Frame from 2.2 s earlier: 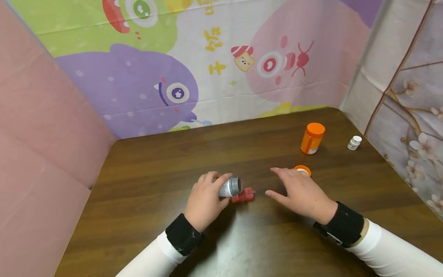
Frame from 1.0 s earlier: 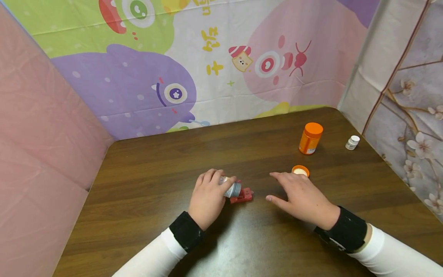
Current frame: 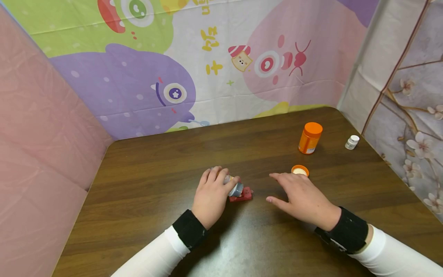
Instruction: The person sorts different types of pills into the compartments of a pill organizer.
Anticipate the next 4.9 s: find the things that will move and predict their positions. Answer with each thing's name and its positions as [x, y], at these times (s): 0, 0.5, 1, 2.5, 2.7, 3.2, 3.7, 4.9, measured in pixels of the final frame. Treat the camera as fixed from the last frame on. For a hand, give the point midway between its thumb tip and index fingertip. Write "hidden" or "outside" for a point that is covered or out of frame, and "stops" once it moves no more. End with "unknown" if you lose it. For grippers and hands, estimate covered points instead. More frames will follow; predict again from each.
gray pill bottle with yellow label: [233, 187] [233, 187] [234, 187] [230, 188] [229, 188] [230, 202] [241, 222] [251, 225]
gray bottle cap with orange inside: [300, 171] [300, 171] [300, 171] [300, 171] [300, 171] [299, 172] [298, 173] [254, 206]
left hand: [229, 183] [229, 182] [229, 183] [225, 183] [225, 184] [231, 198] [242, 215] [252, 217]

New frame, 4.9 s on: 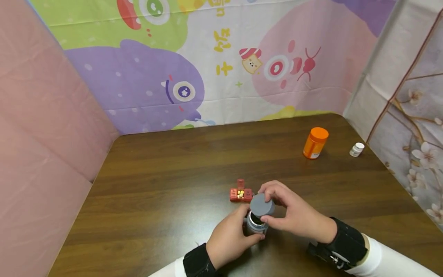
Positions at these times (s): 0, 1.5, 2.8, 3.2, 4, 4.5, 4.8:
gray bottle cap with orange inside: [262, 205] [260, 217] stops
right hand: [259, 206] [249, 213] [244, 207] [251, 217] stops

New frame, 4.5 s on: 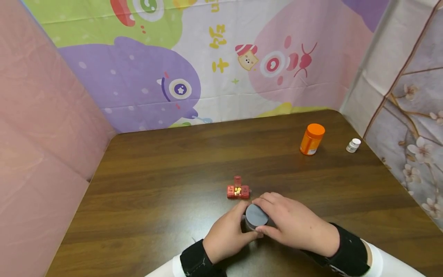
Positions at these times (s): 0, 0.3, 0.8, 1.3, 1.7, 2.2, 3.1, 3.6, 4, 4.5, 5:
gray pill bottle with yellow label: [253, 225] [252, 226] [300, 181] [335, 147] [334, 144] stops
gray bottle cap with orange inside: [256, 215] [256, 216] [309, 168] [344, 134] [341, 132] stops
left hand: [256, 214] [255, 215] [233, 205] [217, 202] [212, 202] [216, 199] [228, 193] stops
right hand: [250, 213] [248, 215] [298, 168] [331, 135] [329, 131] [315, 143] [231, 181] [232, 191] [232, 192] [237, 191] [238, 190]

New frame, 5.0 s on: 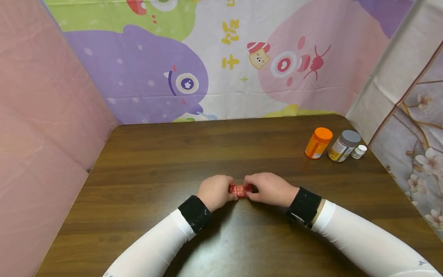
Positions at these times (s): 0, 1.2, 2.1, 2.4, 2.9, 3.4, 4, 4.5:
small white pill bottle: [358, 153] [358, 153] [358, 153] [358, 154] [361, 161] [286, 201] [242, 209] [239, 207]
small white bottle cap: [362, 148] [362, 148] [362, 148] [363, 149] [366, 157] [290, 197] [245, 204] [242, 203]
left hand: [232, 192] [231, 190] [205, 197] [203, 197] [203, 201] [232, 207] [242, 202] [240, 202]
right hand: [243, 190] [245, 180] [360, 141] [350, 146] [353, 156] [282, 195] [240, 203] [236, 202]

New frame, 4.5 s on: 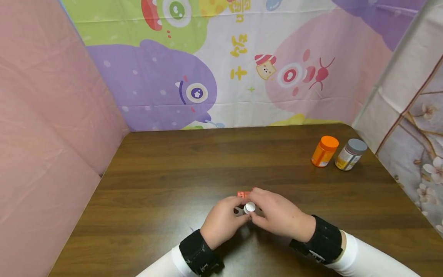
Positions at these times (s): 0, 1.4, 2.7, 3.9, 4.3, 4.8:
small white pill bottle: [247, 211] [248, 213] [237, 209] [249, 194] stops
small white bottle cap: [250, 207] [253, 209] [283, 203] [287, 202] stops
left hand: [248, 207] [248, 210] [239, 205] [248, 191] stops
right hand: [244, 206] [245, 206] [279, 204] [285, 186] [285, 189] [286, 191]

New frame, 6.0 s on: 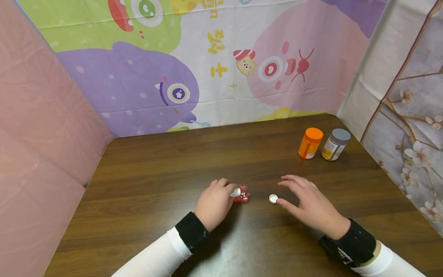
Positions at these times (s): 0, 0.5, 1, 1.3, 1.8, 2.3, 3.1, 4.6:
small white pill bottle: [234, 192] [231, 200] [244, 223] [245, 227] stops
small white bottle cap: [273, 199] [273, 199] [273, 199] [273, 199] [266, 202] [250, 215] [246, 224] [244, 225]
left hand: [232, 190] [229, 197] [243, 219] [244, 224] stops

